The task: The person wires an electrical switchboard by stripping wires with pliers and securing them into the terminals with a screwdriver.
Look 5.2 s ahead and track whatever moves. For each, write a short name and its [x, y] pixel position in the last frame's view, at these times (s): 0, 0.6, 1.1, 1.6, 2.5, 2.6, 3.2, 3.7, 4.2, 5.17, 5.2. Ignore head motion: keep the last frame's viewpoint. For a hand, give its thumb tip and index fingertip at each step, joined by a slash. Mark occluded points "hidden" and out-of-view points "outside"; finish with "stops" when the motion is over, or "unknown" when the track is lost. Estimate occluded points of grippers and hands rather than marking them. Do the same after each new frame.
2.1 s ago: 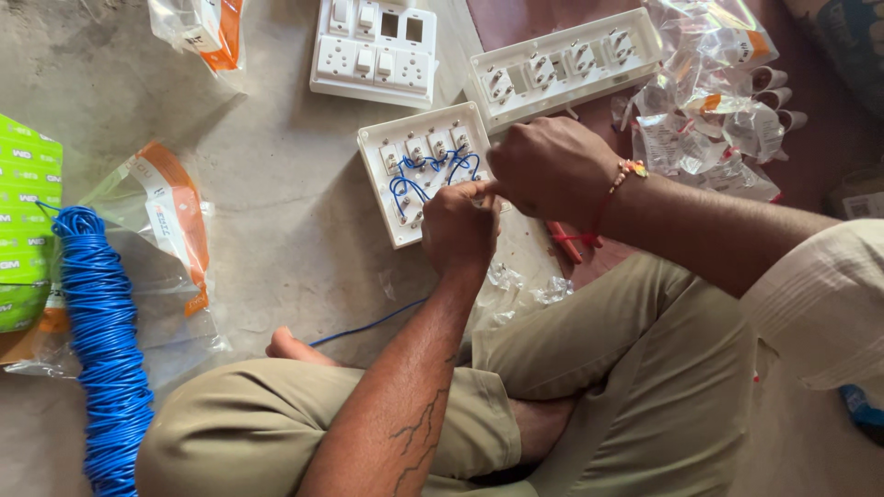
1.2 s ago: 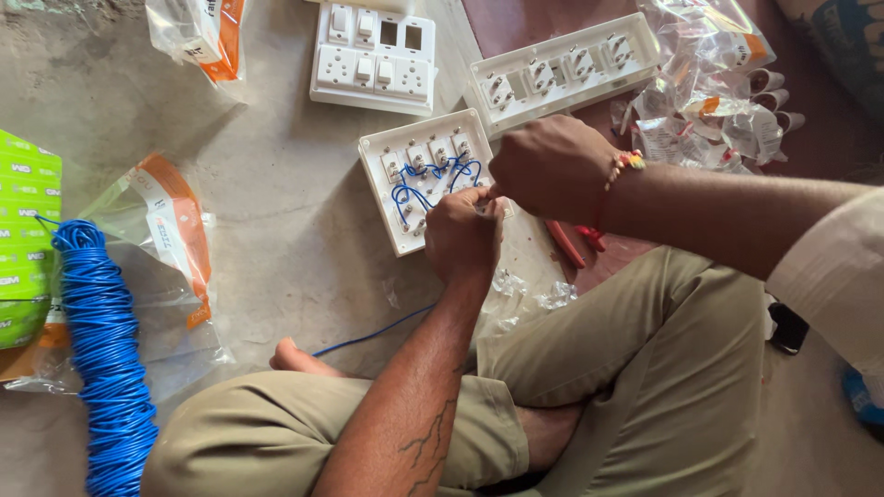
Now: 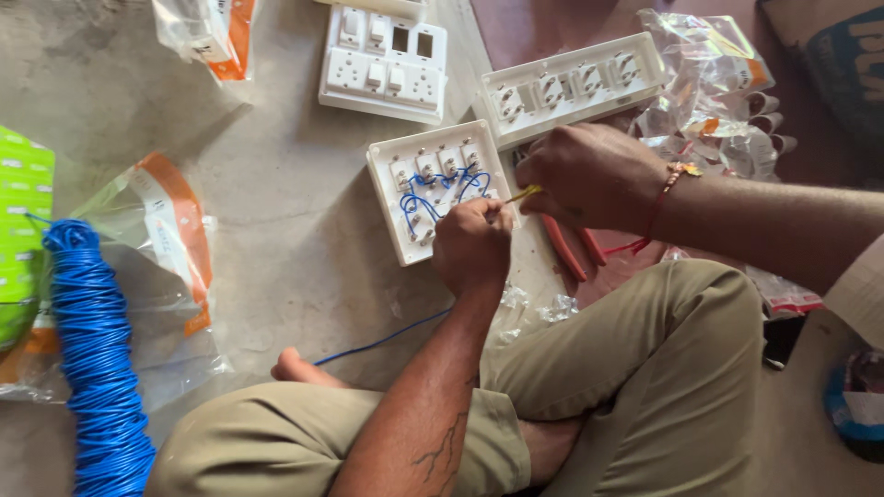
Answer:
white switchboard plate with blue wiring: [439, 191] [438, 190] [437, 191] [438, 190] [439, 196] [435, 196] [440, 189] [440, 189] [440, 186] [455, 162] [455, 162]
yellow screwdriver: [526, 193] [519, 200] hidden hidden [510, 211] [508, 214] [520, 204] [518, 202] [518, 193] [518, 178] [518, 179]
left hand: [504, 208]/[498, 203] [502, 208]/[497, 199] [505, 206]/[499, 211] [508, 207]/[500, 202] [503, 212]/[502, 212] [502, 213]/[502, 210] [509, 207]/[502, 202] [509, 207]/[504, 202] [505, 203]/[503, 211] [490, 241]/[479, 236] [488, 244]/[479, 238]
right hand: [530, 211]/[542, 193] [529, 214]/[553, 203] [526, 209]/[527, 200] [538, 209]/[535, 201] [534, 210]/[549, 207] [522, 211]/[545, 206] [534, 222]/[548, 206] [542, 207]/[549, 204] [543, 214]/[550, 212] [523, 194]/[519, 171] [523, 193]/[515, 172]

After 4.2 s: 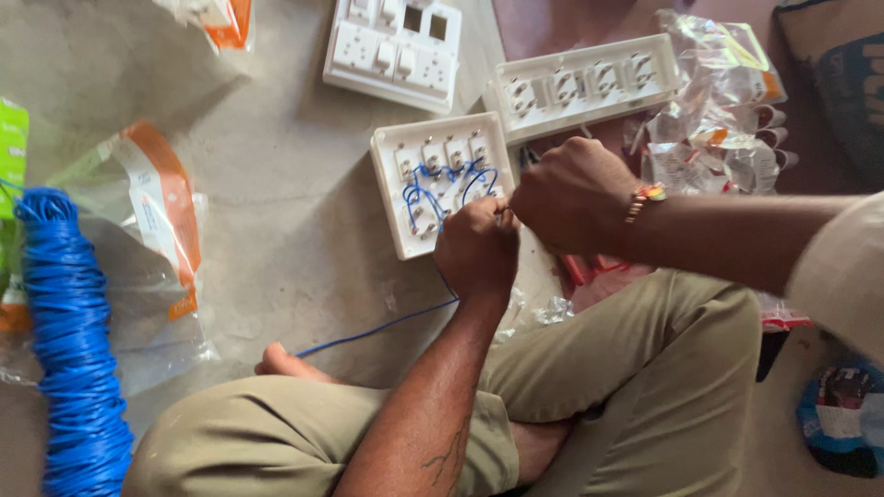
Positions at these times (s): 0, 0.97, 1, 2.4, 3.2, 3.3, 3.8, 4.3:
white switchboard plate with blue wiring: [443, 184] [454, 159] stops
red-handled pliers: [580, 268] [580, 268] [580, 268] [620, 183] [579, 183] [615, 179] [492, 285] [490, 264]
loose length of blue wire: [378, 329] [402, 339] [403, 340] [305, 266] [429, 220] [428, 218] [384, 196] [378, 202]
left hand: [509, 203]/[506, 212] [492, 242]/[480, 236] [490, 245]/[480, 238] [403, 197]/[390, 205] [394, 215]/[389, 207] [392, 214]/[389, 205] [362, 199]/[333, 130] [374, 216]/[332, 151]
right hand: [547, 217]/[554, 215] [527, 196]/[524, 172] [527, 195]/[520, 173] [562, 189]/[588, 159] [550, 202]/[558, 216] [553, 213]/[536, 214] [459, 343]/[450, 345] [457, 321]/[452, 320]

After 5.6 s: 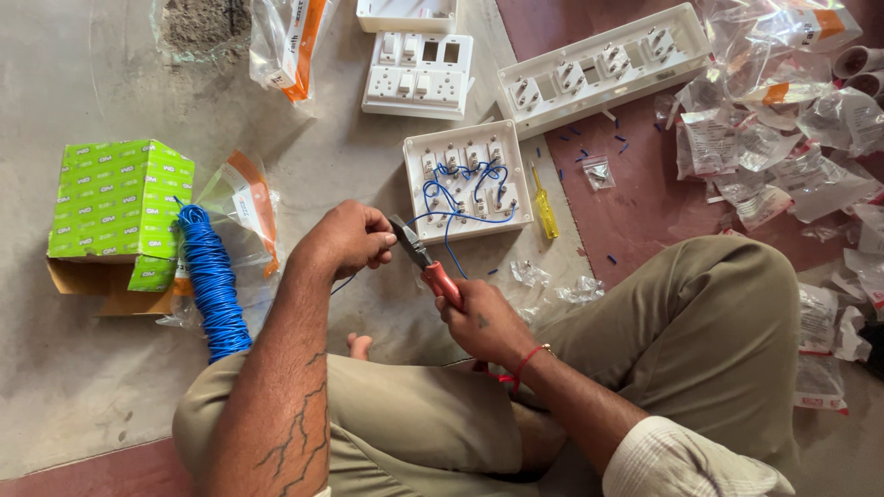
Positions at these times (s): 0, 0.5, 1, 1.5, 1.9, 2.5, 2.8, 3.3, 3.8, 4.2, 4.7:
white switchboard plate with blue wiring: [467, 179] [467, 179] [467, 179] [467, 179] [467, 179] [467, 179] [467, 179] [467, 179] [475, 170] [466, 170] [281, 83]
red-handled pliers: [432, 271] [432, 276] [430, 275] [432, 274] [429, 273] [429, 276] [433, 284] [611, 145] [588, 172] [571, 150] hidden
loose length of blue wire: [343, 283] [337, 285] [334, 289] [337, 289] [339, 286] [337, 285] [329, 273] [314, 252] stops
left hand: [391, 237]/[390, 241] [388, 252]/[385, 256] [390, 249]/[387, 257] [392, 251]/[389, 259] [388, 250]/[385, 256] [387, 252]/[385, 257] [365, 240]/[362, 239] [425, 209]/[408, 197] [436, 212]/[422, 207] [415, 199]/[404, 203] [289, 143]/[254, 132]
right hand: [440, 302]/[444, 307] [440, 304]/[445, 306] [438, 305]/[443, 308] [440, 303]/[447, 307] [437, 305]/[444, 305] [431, 309]/[442, 309] [434, 315]/[428, 321] [615, 188]/[619, 171] [596, 203]/[613, 174] [558, 193]/[577, 184] [440, 99]/[443, 78]

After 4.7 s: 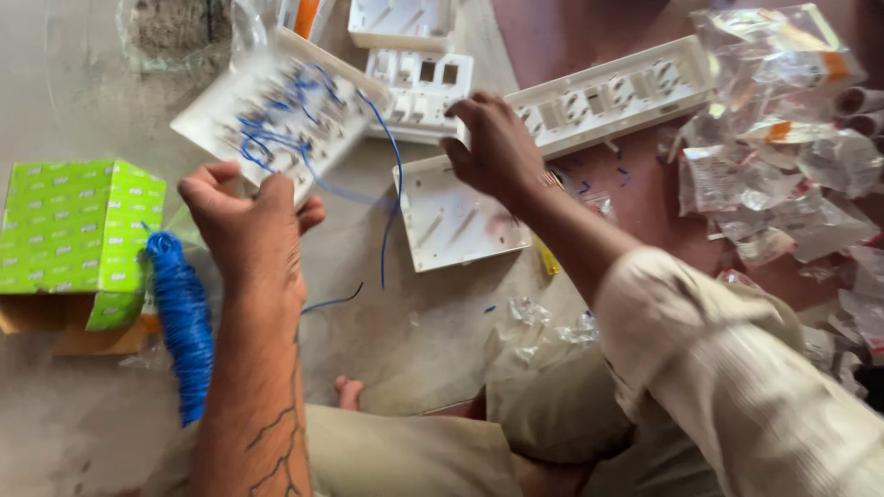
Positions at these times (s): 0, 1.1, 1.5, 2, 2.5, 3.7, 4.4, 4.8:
white switchboard plate with blue wiring: [280, 117] [309, 138] [312, 132] [263, 116] [402, 75] [470, 167] [483, 204] [439, 182]
white switch plate with two empty slots: [418, 94] [509, 112] [482, 185] [477, 219] [475, 222] [475, 252] stops
left hand: [285, 180]/[245, 166] [311, 162]/[296, 154] [309, 162]/[285, 154] [268, 159]/[236, 147] [353, 147]/[352, 127] [412, 220]/[417, 175] [418, 231]/[417, 190] [317, 160]/[320, 122]
right hand: [444, 135]/[448, 115] [551, 167]/[542, 170] [481, 228]/[483, 222] [496, 258]/[494, 283] [518, 221]/[535, 201] [533, 206]/[535, 167] [563, 157]/[520, 182] [539, 120]/[481, 126]

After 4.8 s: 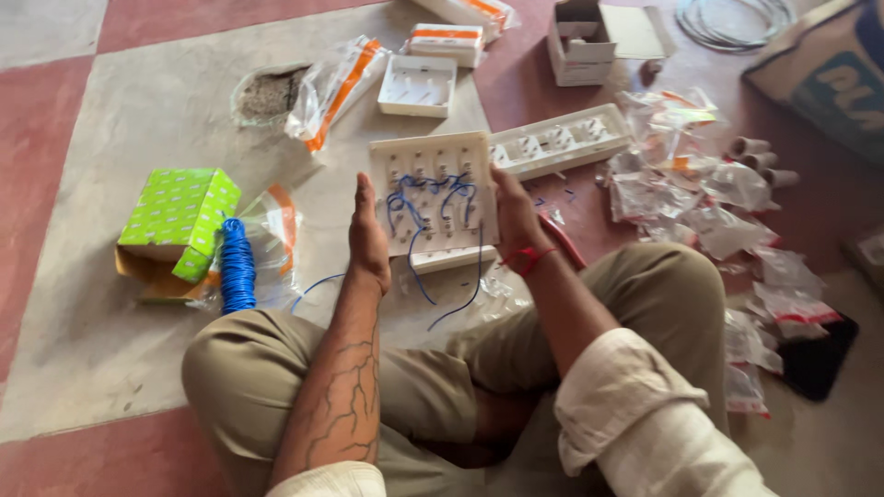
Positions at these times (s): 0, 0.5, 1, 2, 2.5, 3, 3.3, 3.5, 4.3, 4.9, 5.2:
white switchboard plate with blue wiring: [432, 195] [453, 207] [459, 207] [459, 202] [458, 203] [459, 203] [456, 201] [457, 201] [455, 167] [429, 175] [446, 191]
left hand: [363, 184]/[363, 173] [392, 176]/[427, 181] [402, 179]/[431, 186] [432, 200]/[440, 194] [432, 205]/[437, 190] [425, 185]/[435, 182] [432, 183]/[438, 185] [425, 177]/[437, 179] [449, 182]/[449, 166] [411, 173]/[402, 169] [432, 185]/[421, 179]
right hand: [495, 167]/[462, 174] [500, 168]/[467, 177] [508, 168]/[469, 181] [488, 193]/[478, 189] [489, 188]/[475, 190] [504, 175]/[479, 183] [492, 191]/[478, 190] [489, 194]/[480, 191] [503, 157]/[492, 136] [480, 175]/[477, 160] [481, 178]/[469, 179]

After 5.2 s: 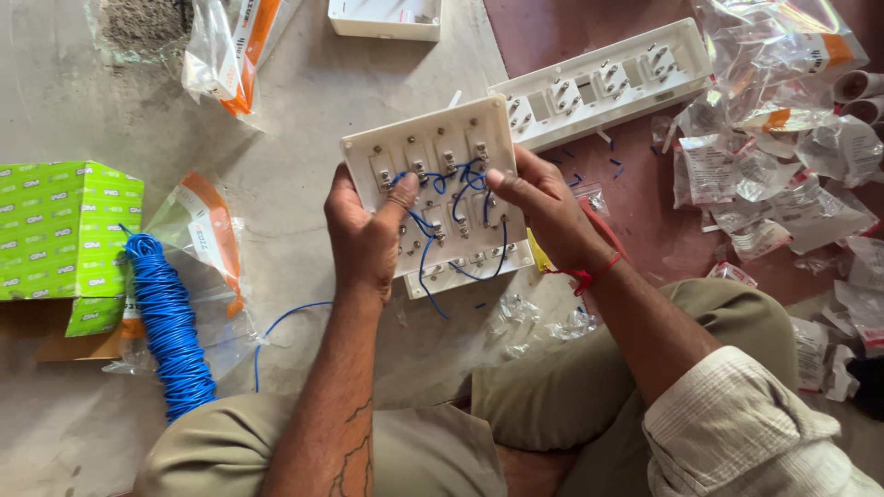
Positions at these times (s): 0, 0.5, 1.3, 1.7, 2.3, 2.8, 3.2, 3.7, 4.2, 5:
white switchboard plate with blue wiring: [435, 185] [448, 189] [450, 192] [462, 193] [444, 185] [439, 179] [334, 124] [320, 116] [284, 114] [373, 143]
left hand: [413, 177]/[393, 161] [429, 181]/[405, 154] [430, 184]/[405, 155] [444, 190]/[412, 147] [423, 178]/[395, 147] [420, 172]/[395, 151] [356, 174]/[374, 149] [278, 166]/[279, 145] [291, 143]/[211, 148] [341, 143]/[294, 121]
right hand: [494, 171]/[470, 156] [494, 191]/[479, 171] [484, 187]/[478, 174] [491, 187]/[487, 180] [491, 193]/[482, 157] [484, 186]/[484, 152] [512, 146]/[505, 136] [495, 158]/[492, 159] [483, 175]/[479, 166] [442, 247]/[425, 189]

